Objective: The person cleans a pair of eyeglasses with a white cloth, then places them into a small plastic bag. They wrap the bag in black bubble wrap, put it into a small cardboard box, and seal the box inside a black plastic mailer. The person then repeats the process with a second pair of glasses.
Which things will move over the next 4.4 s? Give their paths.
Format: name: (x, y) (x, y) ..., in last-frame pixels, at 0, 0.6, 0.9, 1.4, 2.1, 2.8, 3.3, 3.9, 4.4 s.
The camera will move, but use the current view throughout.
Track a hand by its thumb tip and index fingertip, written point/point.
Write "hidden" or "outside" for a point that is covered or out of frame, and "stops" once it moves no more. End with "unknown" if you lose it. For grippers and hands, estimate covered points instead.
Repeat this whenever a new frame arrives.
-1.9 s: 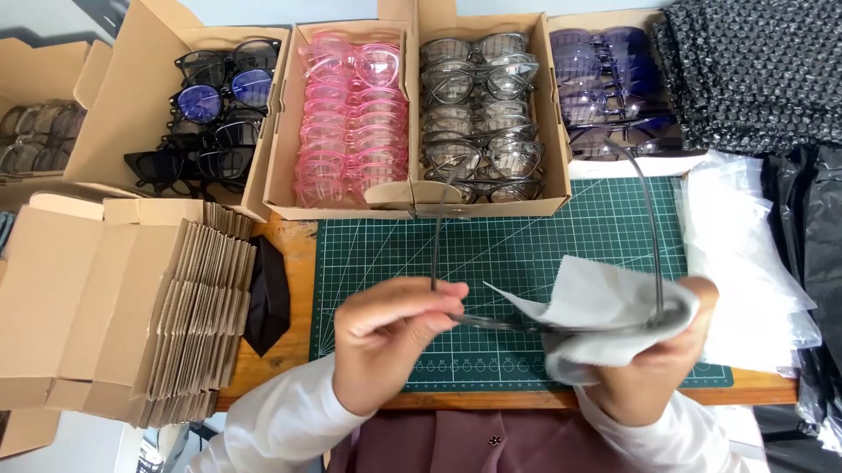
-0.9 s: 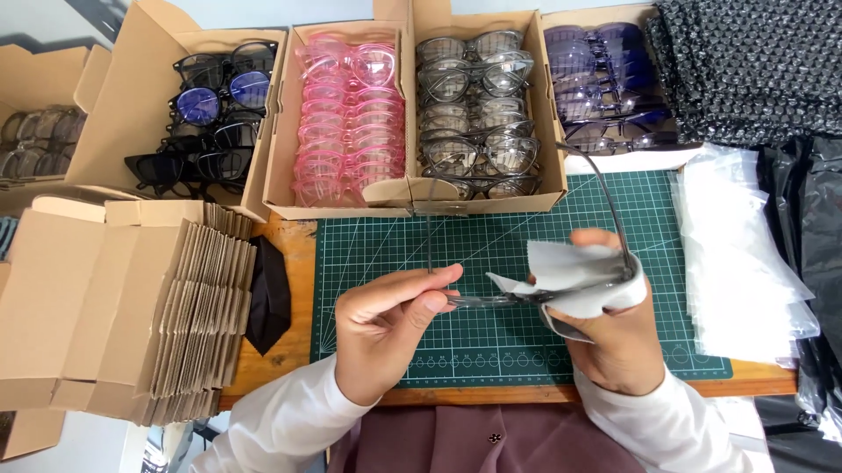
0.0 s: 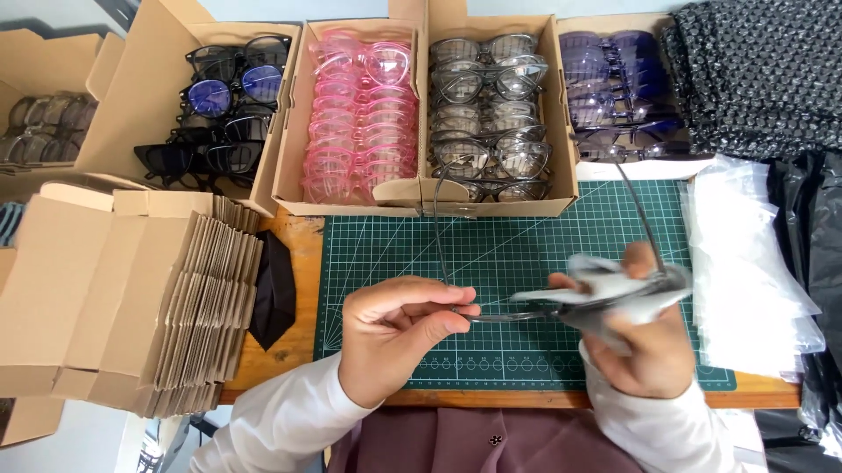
grey-framed eyeglasses: (559, 310) (567, 316) (561, 316) (568, 316) (572, 328) (580, 301) (590, 311) (574, 293) (581, 295)
white cleaning cloth: (616, 294) (607, 302) (604, 301) (614, 300) (618, 307) (514, 312) (513, 327) (533, 305) (514, 315)
left hand: (463, 323)/(460, 296) (465, 325)/(458, 304) (460, 318)/(455, 299) (463, 329)/(455, 308) (461, 342)/(454, 323) (461, 335)/(451, 317) (470, 350)/(460, 335) (467, 342)/(456, 322) (472, 339)/(457, 324)
right hand: (615, 312)/(631, 282) (612, 334)/(625, 294) (594, 330)/(625, 292) (604, 326)/(632, 296) (610, 337)/(644, 306) (507, 342)/(532, 294) (479, 374)/(510, 307) (532, 334)/(542, 289) (482, 355)/(500, 300)

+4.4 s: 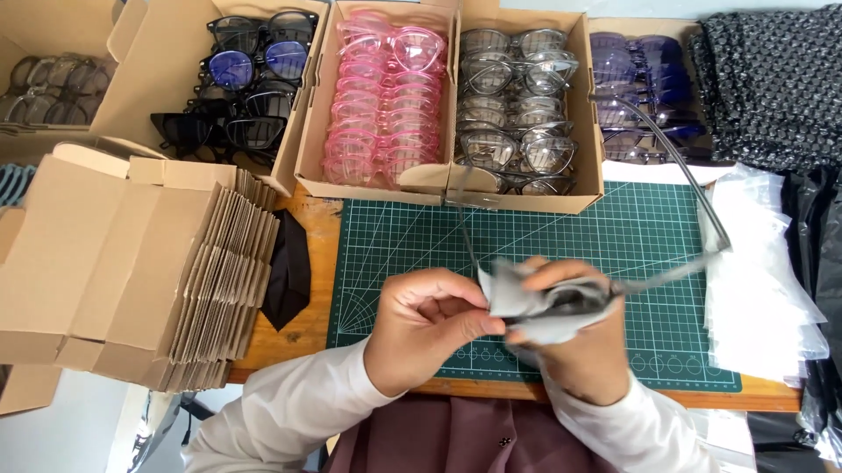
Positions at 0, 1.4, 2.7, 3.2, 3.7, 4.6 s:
grey-framed eyeglasses: (614, 288) (609, 288) (607, 324) (610, 316) (612, 317) (507, 263)
white cleaning cloth: (542, 305) (567, 297) (558, 322) (551, 319) (564, 322) (576, 271)
left hand: (502, 327)/(487, 310) (498, 321)/(485, 300) (485, 334)/(477, 312) (494, 337)/(482, 319) (481, 322)/(482, 299) (438, 273)/(435, 254)
right hand: (507, 344)/(529, 289) (512, 334)/(540, 289) (505, 352)/(523, 316) (506, 351)/(537, 314) (517, 347)/(548, 312) (555, 274)/(551, 268)

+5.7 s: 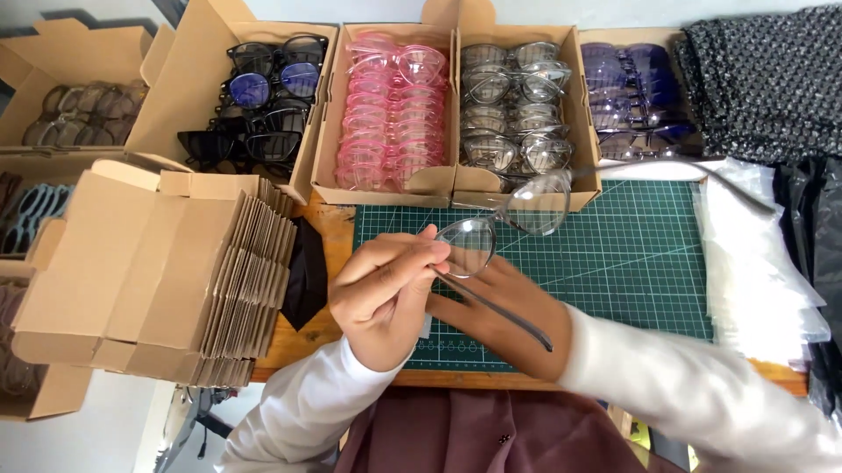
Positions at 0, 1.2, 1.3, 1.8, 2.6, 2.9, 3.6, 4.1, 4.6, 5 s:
grey-framed eyeglasses: (500, 214) (564, 219) (562, 223) (565, 297) (561, 280) (563, 255) (551, 200) (576, 214) (558, 256) (584, 275)
white cleaning cloth: (424, 323) (419, 255) stops
left hand: (439, 257)/(445, 249) (482, 237)/(490, 230) (481, 238)/(489, 230) (469, 246)/(475, 225) (475, 237)/(464, 183) (484, 244)/(486, 224) (477, 252)/(486, 252) (554, 318)/(569, 304) (465, 227)/(475, 181) (474, 245)/(495, 210)
right hand: (459, 295)/(412, 298) (660, 225)/(674, 220) (660, 218)/(669, 212) (651, 231)/(652, 215) (655, 216)/(662, 207) (663, 225)/(686, 225) (618, 250)/(646, 250) (556, 344)/(572, 309) (725, 308)/(699, 292) (742, 233)/(714, 239)

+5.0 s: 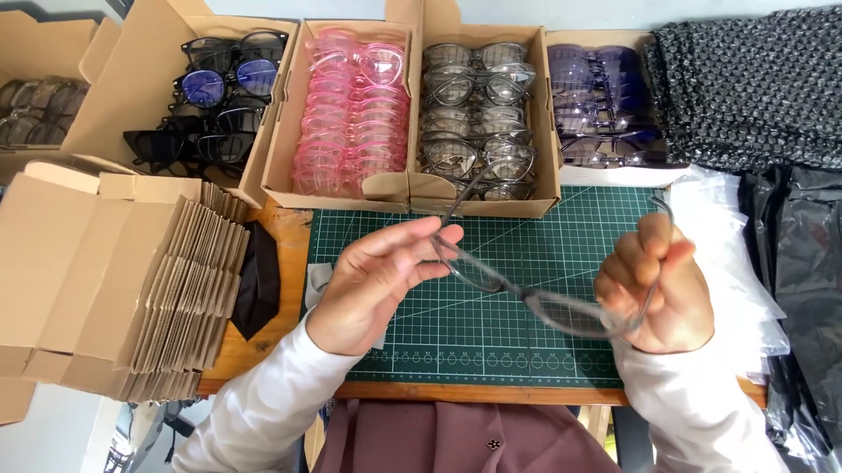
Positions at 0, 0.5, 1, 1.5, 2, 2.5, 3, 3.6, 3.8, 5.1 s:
grey-framed eyeglasses: (524, 292) (526, 295) (511, 279) (508, 276) (504, 282) (499, 283) (504, 289) (535, 298) (611, 299) (748, 329)
left hand: (408, 260)/(434, 222) (423, 269)/(441, 264) (435, 275)/(428, 275) (441, 284)/(425, 262) (440, 289)/(424, 252) (448, 291)/(454, 259) (460, 297)/(488, 284) (498, 291)/(511, 285) (549, 255)/(567, 229) (738, 255)/(740, 239)
right hand: (683, 250)/(657, 255) (646, 221)/(616, 221) (632, 265)/(643, 252) (585, 268)/(592, 249) (495, 287)/(506, 273) (490, 275)/(490, 289) (486, 304)/(492, 297) (539, 302)/(549, 314) (612, 319)/(624, 308) (744, 336)/(762, 344)

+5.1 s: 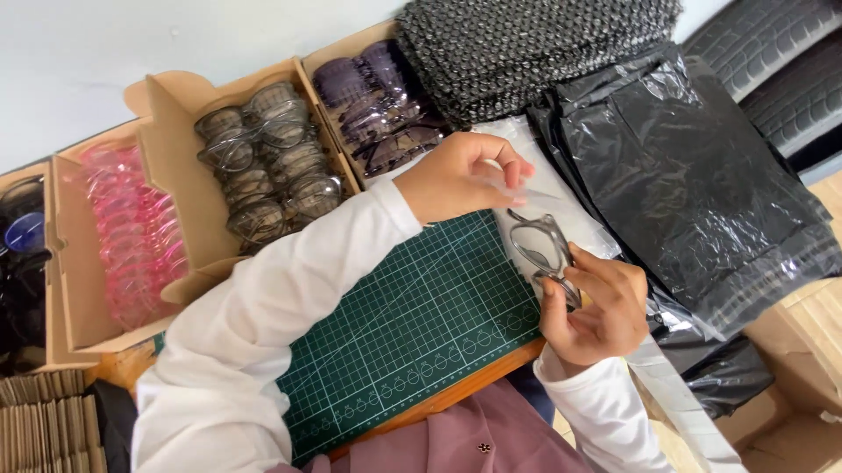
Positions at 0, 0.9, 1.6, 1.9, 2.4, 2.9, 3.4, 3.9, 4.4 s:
grey-framed eyeglasses: (547, 263) (282, 313) (346, 263) (361, 279) (363, 277) (352, 282) (331, 323) (297, 294) (289, 355)
small clear plastic bag: (539, 230) (274, 341) (274, 396) (241, 378) (253, 388) (266, 376) (282, 371) (255, 369) (282, 376)
left hand: (522, 198)/(518, 182) (242, 288)/(270, 274) (248, 377)/(243, 297) (226, 350)/(219, 312) (265, 358)/(267, 324) (282, 347)/(275, 314) (306, 347)/(302, 313) (261, 333)/(261, 300) (292, 335)/(295, 301)
right hand: (544, 273)/(565, 270) (294, 329)/(295, 288) (355, 274)/(346, 242) (374, 289)/(362, 254) (381, 288)/(358, 250) (367, 293)/(350, 258) (343, 335)/(332, 307) (352, 258)/(351, 229) (311, 311)/(312, 292)

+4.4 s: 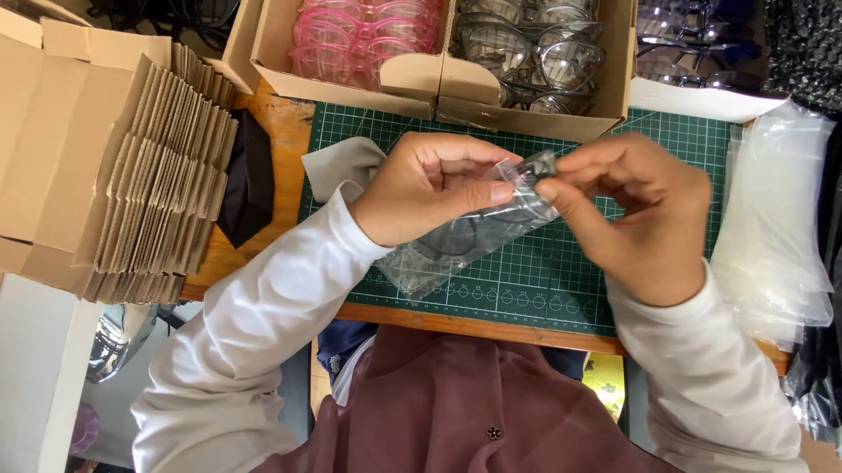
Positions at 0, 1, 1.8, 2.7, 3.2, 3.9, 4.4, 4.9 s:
grey-framed eyeglasses: (484, 213) (459, 236) (515, 209) (597, 228) (697, 214) (718, 228) outside (676, 96)
small clear plastic bag: (463, 229) (455, 236) (515, 205) (594, 227) (696, 210) (717, 223) outside (672, 90)
black bubble wrap sheet: hidden hidden hidden hidden outside outside outside (639, 313)
left hand: (507, 196)/(521, 163) (497, 178)/(504, 161) (517, 223)/(520, 128) (625, 237)/(691, 109) outside outside outside (442, 302)/(509, 283)
right hand: (539, 185)/(561, 165) (509, 216)/(500, 213) (582, 163)/(562, 156) (644, 245)/(668, 221) (757, 252)/(774, 245) (768, 273)/(789, 266) outside (735, 144)/(701, 122)

